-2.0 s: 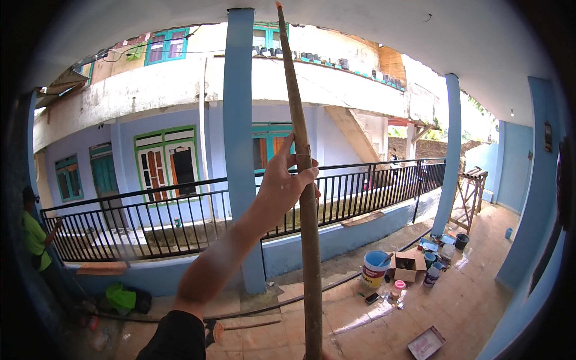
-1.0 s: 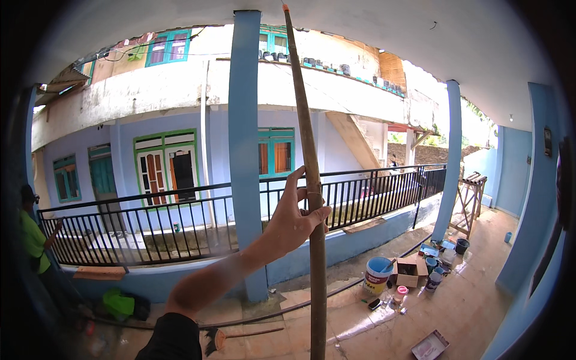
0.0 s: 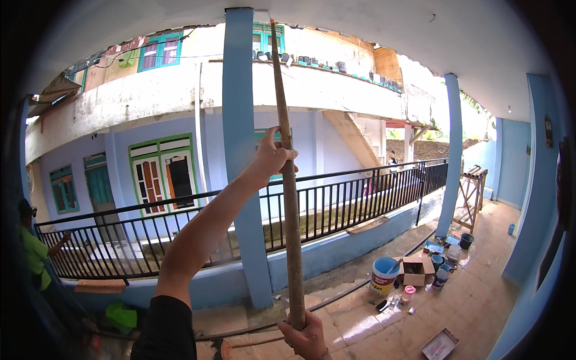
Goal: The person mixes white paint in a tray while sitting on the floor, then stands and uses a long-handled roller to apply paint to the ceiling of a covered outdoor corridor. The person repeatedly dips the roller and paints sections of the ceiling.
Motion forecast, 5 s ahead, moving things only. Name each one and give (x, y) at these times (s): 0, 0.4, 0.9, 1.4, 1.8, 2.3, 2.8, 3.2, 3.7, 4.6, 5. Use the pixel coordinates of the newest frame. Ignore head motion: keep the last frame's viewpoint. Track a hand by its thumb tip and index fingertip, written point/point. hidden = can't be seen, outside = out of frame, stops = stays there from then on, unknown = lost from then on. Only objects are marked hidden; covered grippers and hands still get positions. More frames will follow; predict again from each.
paint roller on a long bamboo pole: (288, 166) (331, 187) (387, 209) (385, 201) (340, 179) (366, 203) (397, 205) (375, 189) (342, 198) (250, 209) (267, 207)
left hand: (298, 153)/(284, 132) (349, 232)/(329, 197) (418, 296)/(396, 247) (418, 274)/(394, 221) (352, 182)/(326, 146) (406, 301)/(386, 249) (430, 320)/(415, 267) (392, 215)/(366, 177) (377, 330)/(351, 279) (255, 273)/(241, 218) (255, 333)/(237, 272)
right hand: (281, 322)/(290, 326) outside outside outside outside outside outside outside outside outside outside

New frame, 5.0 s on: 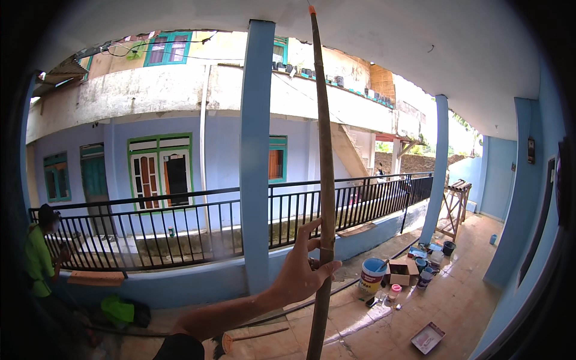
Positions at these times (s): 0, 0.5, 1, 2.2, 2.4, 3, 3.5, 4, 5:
paint roller on a long bamboo pole: (328, 189) (307, 187) (318, 189) (325, 179) (341, 183) (356, 182) (364, 181) (337, 179) (379, 188)
left hand: (335, 263)/(320, 225) (314, 232)/(300, 197) (314, 285)/(300, 243) (332, 228)/(321, 207) (340, 254)/(328, 227) (351, 251)/(341, 220) (355, 262)/(345, 230) (338, 217)/(329, 192) (346, 304)/(346, 265)
right hand: outside outside outside (305, 332)/(309, 339) (299, 356)/outside (303, 358)/outside outside (295, 344)/(298, 355) outside

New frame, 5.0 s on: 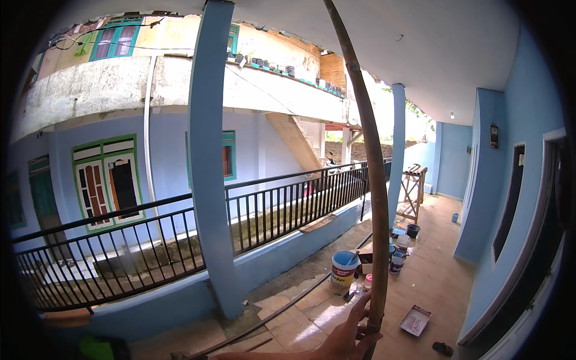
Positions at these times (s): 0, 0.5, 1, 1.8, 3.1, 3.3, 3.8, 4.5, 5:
paint roller on a long bamboo pole: (378, 189) (396, 289) outside outside outside outside outside outside outside
left hand: (375, 335)/(366, 293) outside/(382, 354) outside outside outside outside outside outside outside

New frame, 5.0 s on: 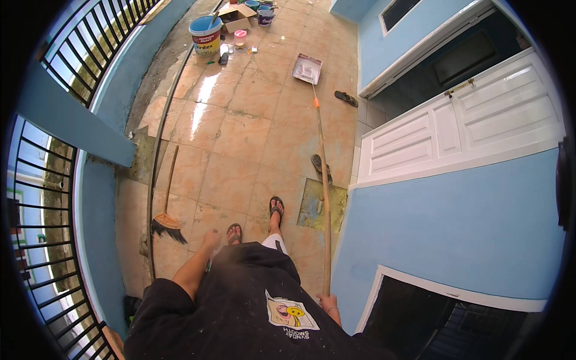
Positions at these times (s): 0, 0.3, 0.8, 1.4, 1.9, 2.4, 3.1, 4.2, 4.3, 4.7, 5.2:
paint roller on a long bamboo pole: (326, 187) (326, 166) (325, 179) (352, 170) (334, 76) outside hidden hidden hidden hidden hidden
left hand: (219, 235)/(217, 232) (219, 229)/(217, 225) (258, 232)/(256, 226) (365, 212)/(358, 215) (364, 161)/(360, 156) (338, 44)/(331, 37) outside outside outside outside (397, 5)/outside
right hand: (317, 294)/(320, 297) (318, 261)/(321, 264) (316, 280)/(318, 283) (338, 302)/(339, 305) (341, 230)/(342, 234) (323, 126)/(327, 131) (358, 86)/(356, 91) (323, 97)/(328, 100) (322, 98)/(327, 102) (321, 102)/(328, 105) (344, 97)/(348, 101)

